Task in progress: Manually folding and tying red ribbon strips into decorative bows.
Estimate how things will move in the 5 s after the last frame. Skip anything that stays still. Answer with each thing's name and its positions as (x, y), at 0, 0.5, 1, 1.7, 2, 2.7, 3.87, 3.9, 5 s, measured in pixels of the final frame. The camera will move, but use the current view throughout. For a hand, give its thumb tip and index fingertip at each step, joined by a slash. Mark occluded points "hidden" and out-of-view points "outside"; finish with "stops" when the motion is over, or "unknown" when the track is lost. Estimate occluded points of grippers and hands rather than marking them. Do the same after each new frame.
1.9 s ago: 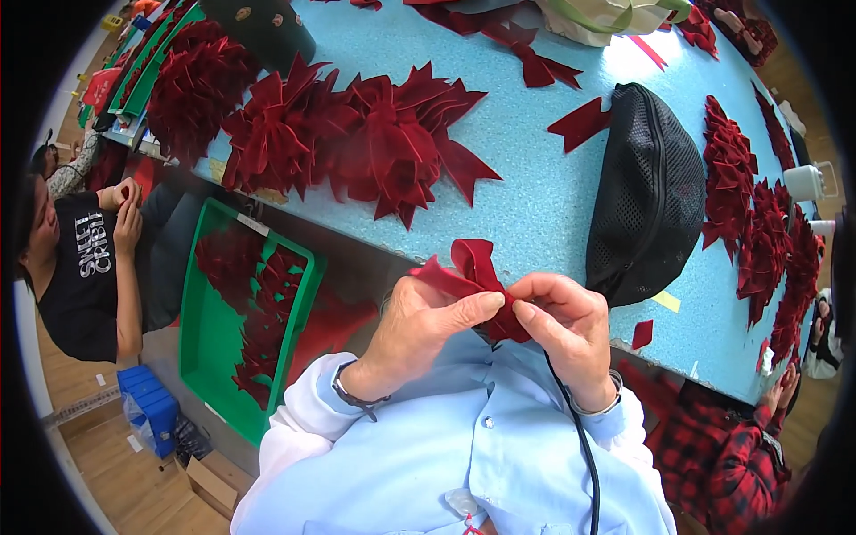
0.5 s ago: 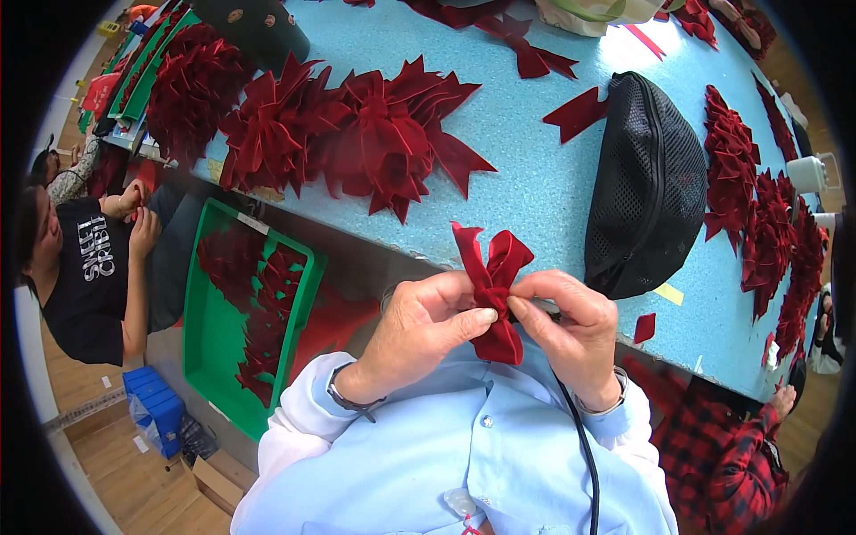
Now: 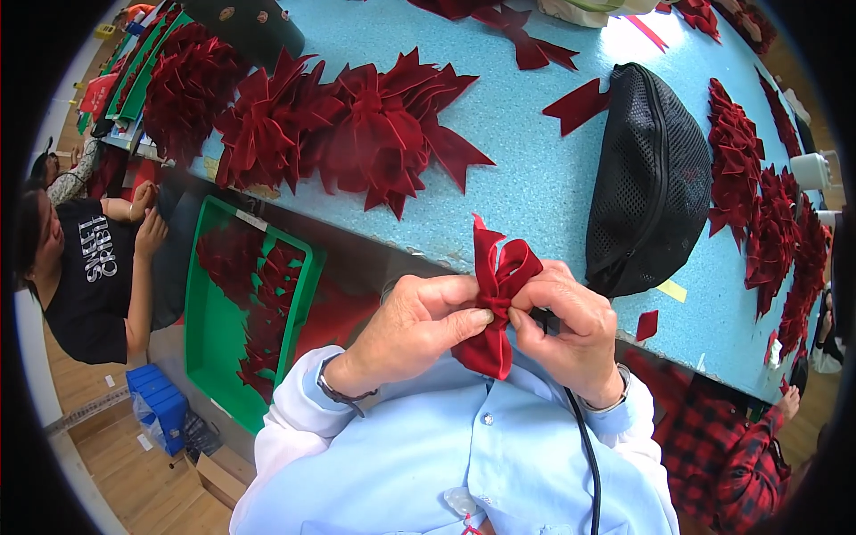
red velvet ribbon: (496, 302) (499, 298) (491, 307) (496, 299) (510, 302) (511, 282) (504, 299) (504, 302) (484, 298)
left hand: (486, 319)/(504, 303) (492, 316)/(501, 276) (490, 336)/(502, 293) (493, 336)/(498, 288) (496, 340)/(503, 299) (497, 316)/(497, 291) (495, 326)/(492, 314) (498, 327)/(495, 316) (477, 313)/(493, 288)
right hand: (520, 312)/(524, 303) (522, 313)/(528, 308) (514, 319)/(520, 313) (513, 317)/(523, 317) (538, 299)/(543, 289) (514, 301)/(522, 282) (513, 291)/(527, 279) (512, 291)/(527, 278) (540, 282)/(531, 249)

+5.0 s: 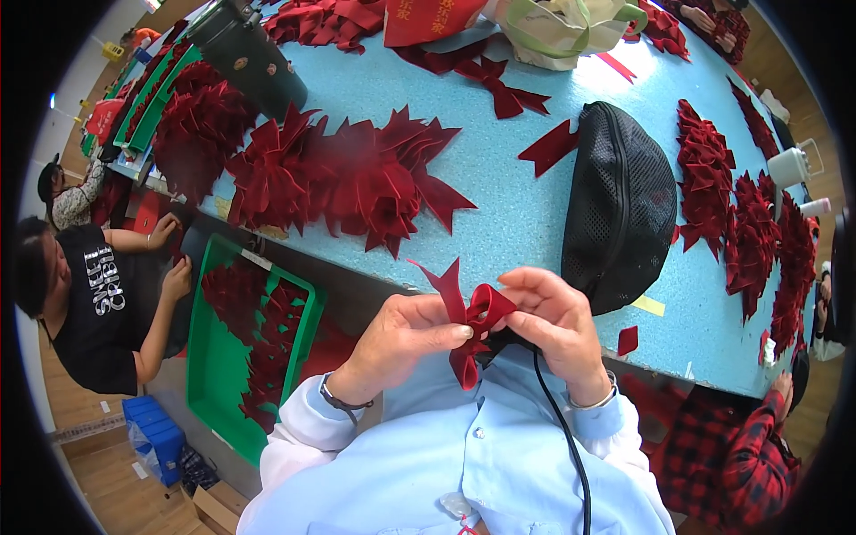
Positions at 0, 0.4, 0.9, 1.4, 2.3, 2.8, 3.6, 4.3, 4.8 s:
red velvet ribbon: (471, 321) (475, 321) (476, 323) (473, 323) (461, 314) (460, 317) (454, 316) (466, 311) (477, 311)
left hand: (465, 334)/(479, 313) (467, 332)/(478, 306) (469, 339)/(482, 313) (443, 306)/(450, 299) (454, 304)/(462, 297) (446, 298)/(464, 299) (437, 291)/(460, 290) (460, 317)/(468, 298) (485, 340)/(487, 316)
right hand: (519, 305)/(510, 277) (520, 314)/(510, 285) (506, 324)/(509, 291) (504, 351)/(499, 322) (515, 335)/(517, 318) (521, 330)/(514, 317) (521, 333)/(519, 315) (494, 337)/(504, 326) (509, 328)/(523, 301)

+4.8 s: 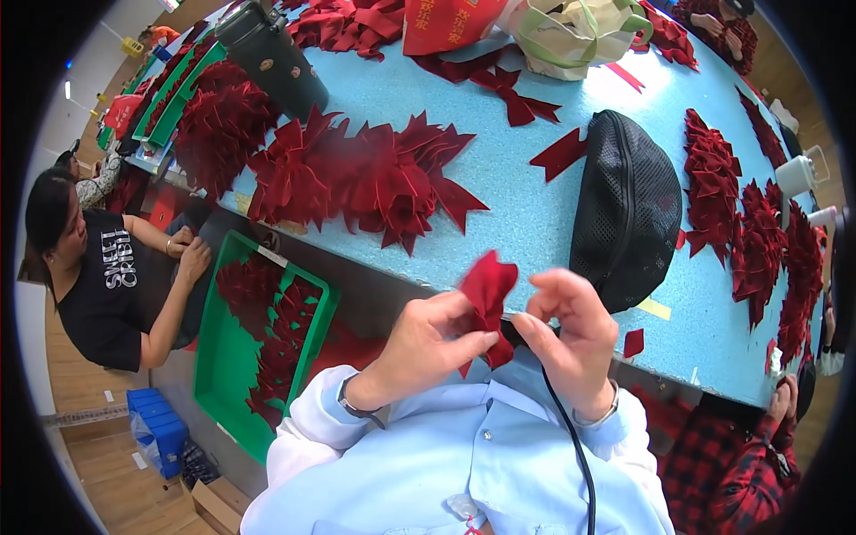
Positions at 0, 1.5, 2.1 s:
red velvet ribbon: (487, 308) (646, 408) (726, 486)
left hand: (494, 335)/(496, 312) (581, 471)/(618, 335) unknown
right hand: (517, 324)/(532, 297) (730, 342)/(717, 333) (722, 454)/(708, 416)

